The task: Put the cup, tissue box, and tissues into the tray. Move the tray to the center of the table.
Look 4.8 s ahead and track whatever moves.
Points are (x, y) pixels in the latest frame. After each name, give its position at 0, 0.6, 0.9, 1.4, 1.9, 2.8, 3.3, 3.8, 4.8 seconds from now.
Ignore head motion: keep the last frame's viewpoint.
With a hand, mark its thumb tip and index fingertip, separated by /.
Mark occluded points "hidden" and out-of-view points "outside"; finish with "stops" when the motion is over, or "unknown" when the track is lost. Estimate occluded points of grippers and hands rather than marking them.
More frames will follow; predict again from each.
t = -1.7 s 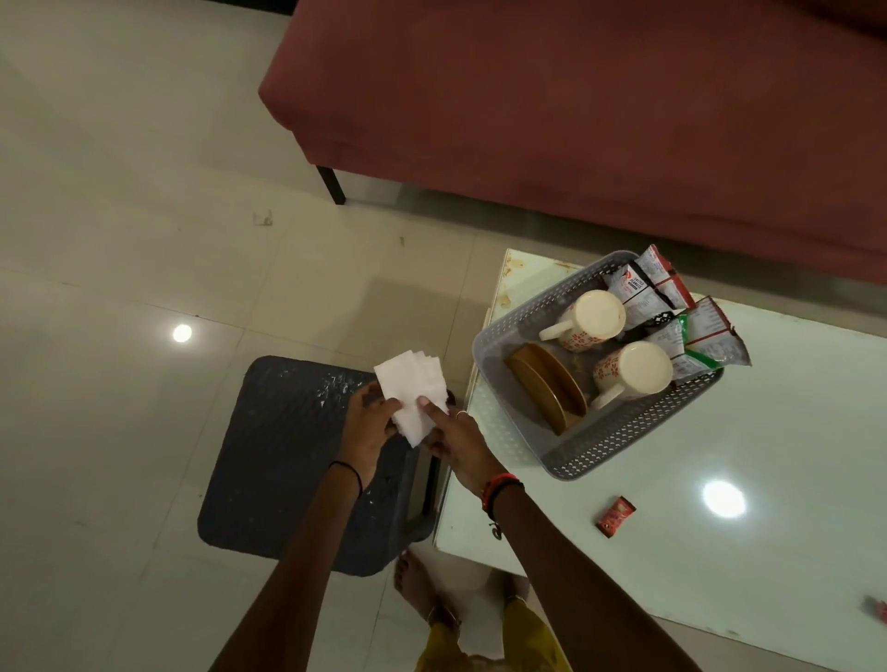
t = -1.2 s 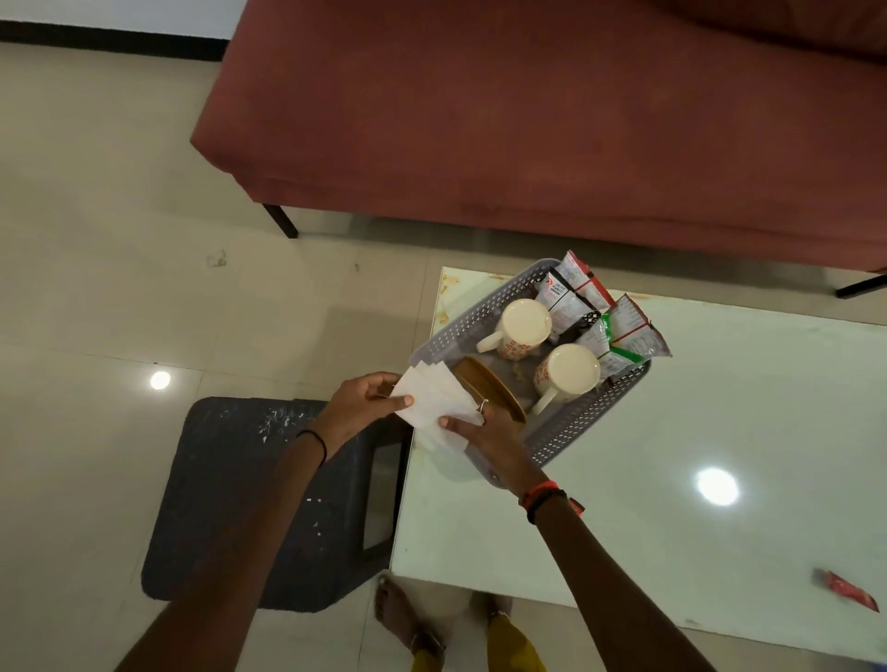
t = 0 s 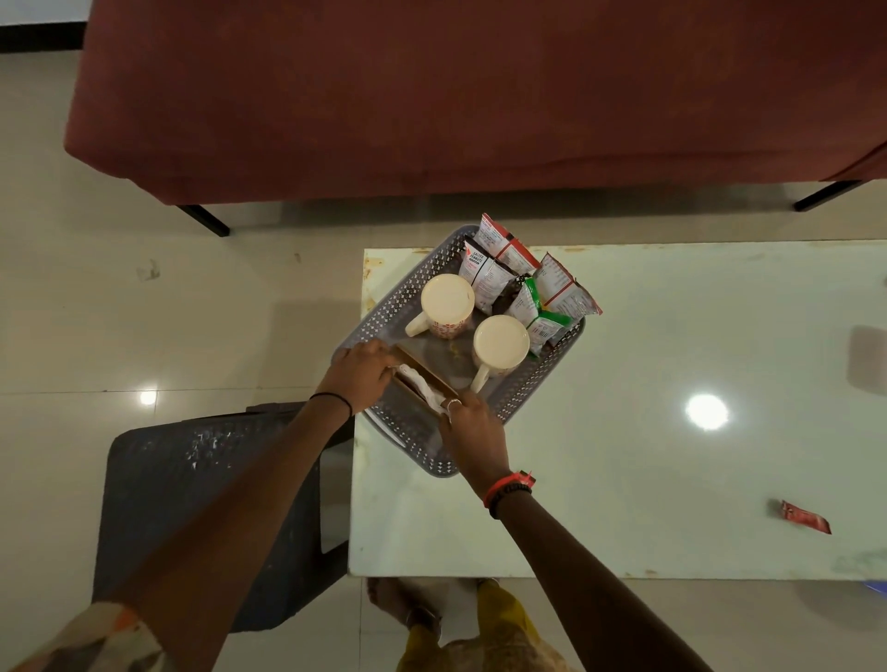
white tissues: (421, 387) (421, 382) (639, 366) stops
gray plastic tray: (462, 352) (462, 352) (456, 352) (458, 354) (458, 358) (531, 468) (682, 551) (876, 472) (745, 367)
left hand: (389, 366)/(398, 361) (375, 356)/(383, 337) (334, 392)/(332, 405) (393, 404)/(389, 406) (376, 421)/(369, 416) (372, 499)/(378, 485) (468, 568)/(478, 544) (687, 462)/(663, 441) (636, 357)/(623, 352)
right hand: (448, 409)/(449, 408) (447, 405)/(451, 397) (540, 303)/(535, 305) (532, 238)/(538, 269) (539, 251)/(536, 276) (715, 418)/(694, 415) outside outside (877, 357)/outside

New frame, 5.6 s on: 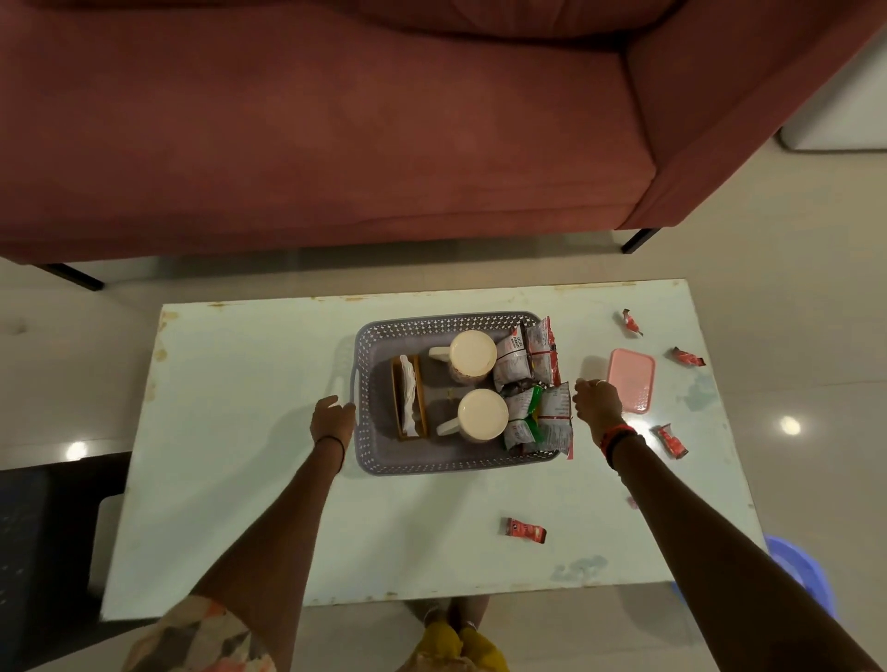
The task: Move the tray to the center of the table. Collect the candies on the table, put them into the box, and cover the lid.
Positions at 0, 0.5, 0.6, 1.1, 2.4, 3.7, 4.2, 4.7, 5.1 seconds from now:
pink lid: (629, 380) (629, 380) (629, 380) (629, 380) (629, 373) (556, 334) stops
small pink candy: (633, 502) (633, 502) (633, 502) (633, 502) (633, 502) (633, 502) (633, 502) (652, 496) (670, 457)
left hand: (352, 404)/(337, 401) (410, 475)/(400, 474) (450, 481)/(442, 479) (608, 451)/(616, 460) (593, 391)/(610, 401) (589, 446)/(594, 450) (567, 512)/(551, 510) (528, 522)/(494, 523) (533, 540)/(513, 532)
right hand: (581, 383)/(574, 390) (594, 455)/(594, 456) (602, 460)/(605, 459) (641, 418)/(646, 403) (597, 394)/(635, 381) (608, 353)/(606, 345) (661, 480)/(664, 472) (650, 498)/(651, 491) (666, 451)/(666, 450)

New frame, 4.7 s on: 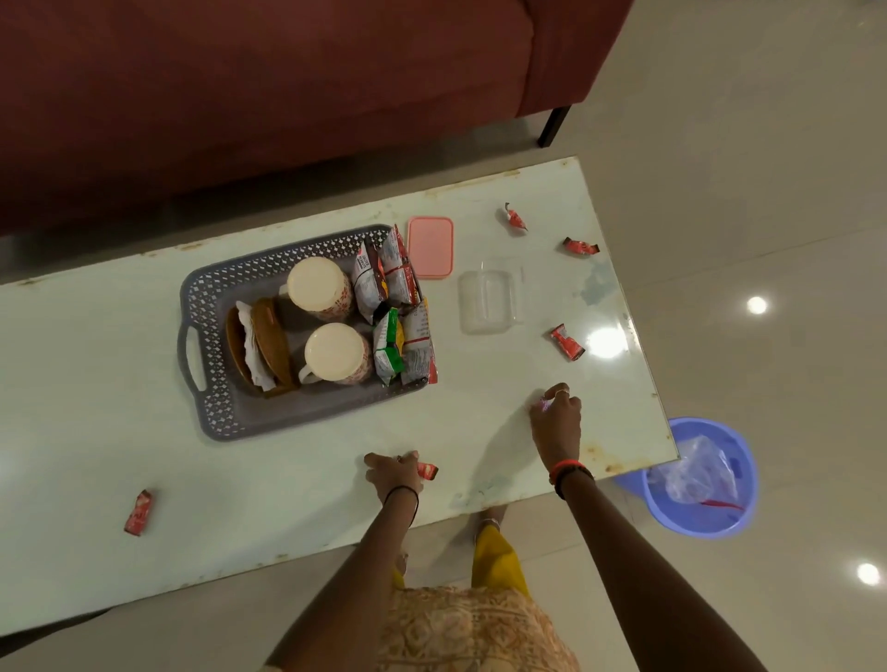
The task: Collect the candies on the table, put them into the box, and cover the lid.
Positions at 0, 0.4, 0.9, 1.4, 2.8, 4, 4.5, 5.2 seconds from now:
small pink candy: (546, 405) (550, 360) (510, 324) stops
red wrapped candy: (424, 471) (416, 473) (470, 427) (511, 300) hidden hidden hidden hidden
red wrapped candy: (565, 342) (565, 342) (564, 343) (563, 344) (496, 290) hidden hidden hidden
red wrapped candy: (514, 218) (514, 218) (514, 218) (514, 218) (517, 224) (507, 302) hidden hidden
red wrapped candy: (581, 247) (581, 247) (581, 247) (581, 247) (567, 243) (572, 259) (512, 293) hidden
left hand: (418, 456)/(386, 463) (421, 474)/(402, 470) (478, 436)/(470, 427) (510, 307)/(506, 296) (508, 217)/(521, 205) (508, 308)/(504, 284) (499, 332)/(488, 310) (235, 473)/(240, 455)
right hand: (543, 407)/(546, 400) (546, 355)/(547, 354) (539, 289)/(535, 282) (576, 351)/(580, 345) (595, 262)/(572, 239) (575, 252)/(575, 251) (520, 280)/(518, 265) (390, 438)/(381, 436)

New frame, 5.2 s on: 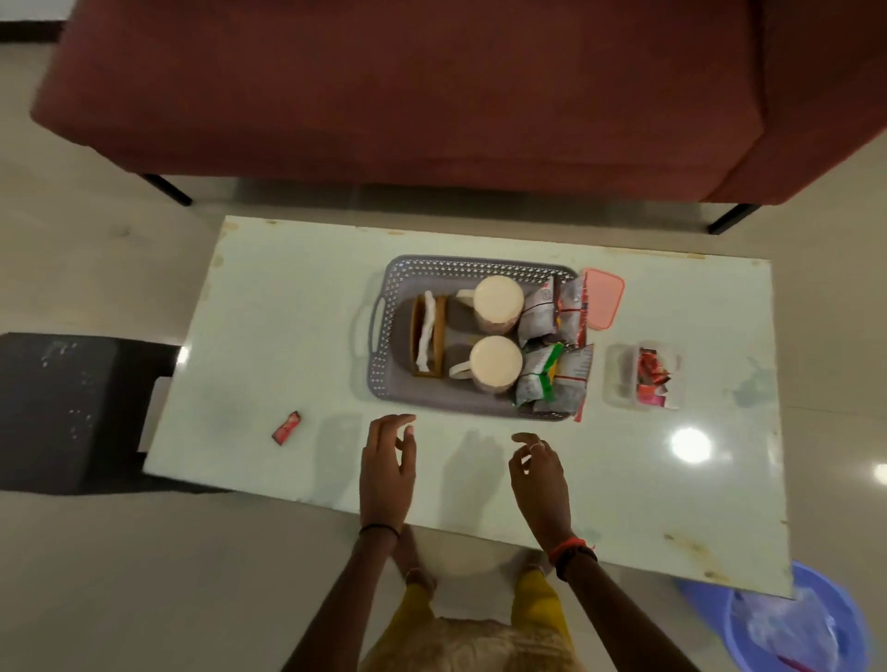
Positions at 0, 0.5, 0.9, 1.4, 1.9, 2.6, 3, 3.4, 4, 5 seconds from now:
pink lid: (600, 298) (600, 298) (600, 298) (600, 298) (600, 298) (600, 298) (600, 298) (600, 298) (593, 291) (710, 305)
red wrapped candy: (287, 427) (291, 428) (304, 435) (547, 522) (672, 367) (667, 358) (667, 358) hidden hidden hidden
left hand: (396, 432)/(403, 419) (282, 441)/(280, 434) (308, 445)/(301, 445) (559, 517)/(551, 512) (677, 365)/(668, 356) (639, 388)/(619, 375) (631, 386)/(615, 377) (628, 386)/(620, 378) (625, 380)/(616, 367) (632, 384)/(621, 370)
right hand: (514, 455)/(507, 450) (427, 444)/(419, 438) (510, 455)/(502, 447) (664, 464)/(653, 451) (709, 414)/(695, 403) (706, 339)/(693, 333) (688, 327)/(685, 323) (669, 376)/(667, 379) (584, 292)/(627, 273) (704, 328)/(714, 331)

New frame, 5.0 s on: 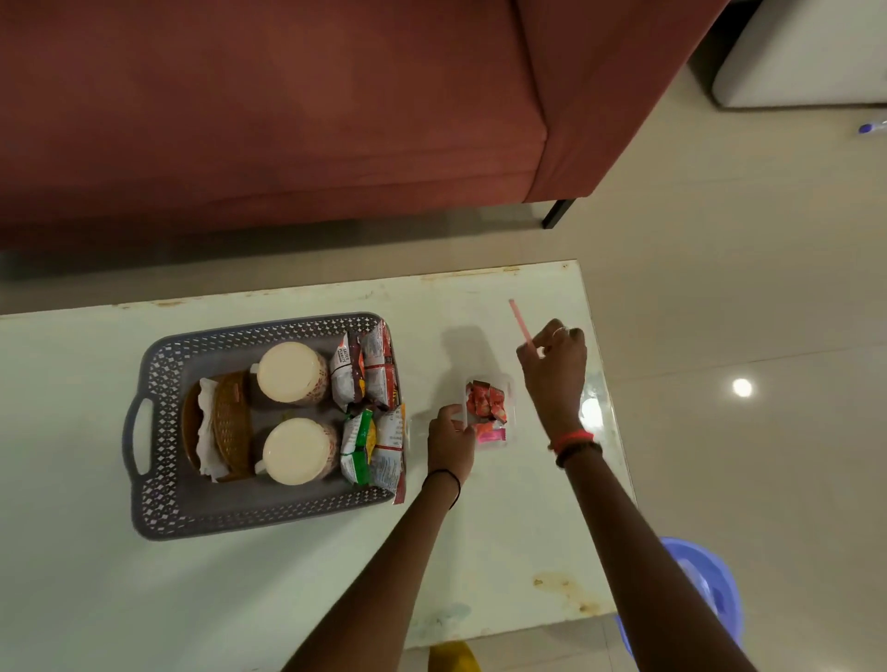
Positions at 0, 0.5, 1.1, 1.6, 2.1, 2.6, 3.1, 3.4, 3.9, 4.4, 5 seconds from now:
pink lid: (524, 328) (497, 400) (481, 399) (484, 397) (467, 402) (461, 387) (477, 400) (480, 402) (488, 380) (487, 382) (431, 391)
clear plastic box: (486, 412) (474, 403) (477, 410) (482, 406) (472, 387) (467, 374) (480, 383) (482, 384) (488, 389) (487, 389) (431, 399)
left hand: (471, 427)/(462, 410) (461, 426)/(453, 384) (475, 431)/(465, 387) (477, 430)/(474, 388) (449, 436)/(448, 405) (446, 405)/(451, 357) (453, 373)/(454, 362) (459, 373)/(459, 364) (472, 397)/(475, 402) (469, 407)/(469, 421) (455, 463)/(469, 481)
right hand: (522, 355)/(531, 357) (477, 422)/(492, 408) (481, 430)/(476, 400) (478, 431)/(477, 398) (480, 393)/(499, 366) (486, 387)/(485, 355) (500, 403)/(505, 372) (503, 398)/(509, 375) (509, 396)/(501, 402) (513, 405)/(514, 389) (465, 417)/(458, 395)

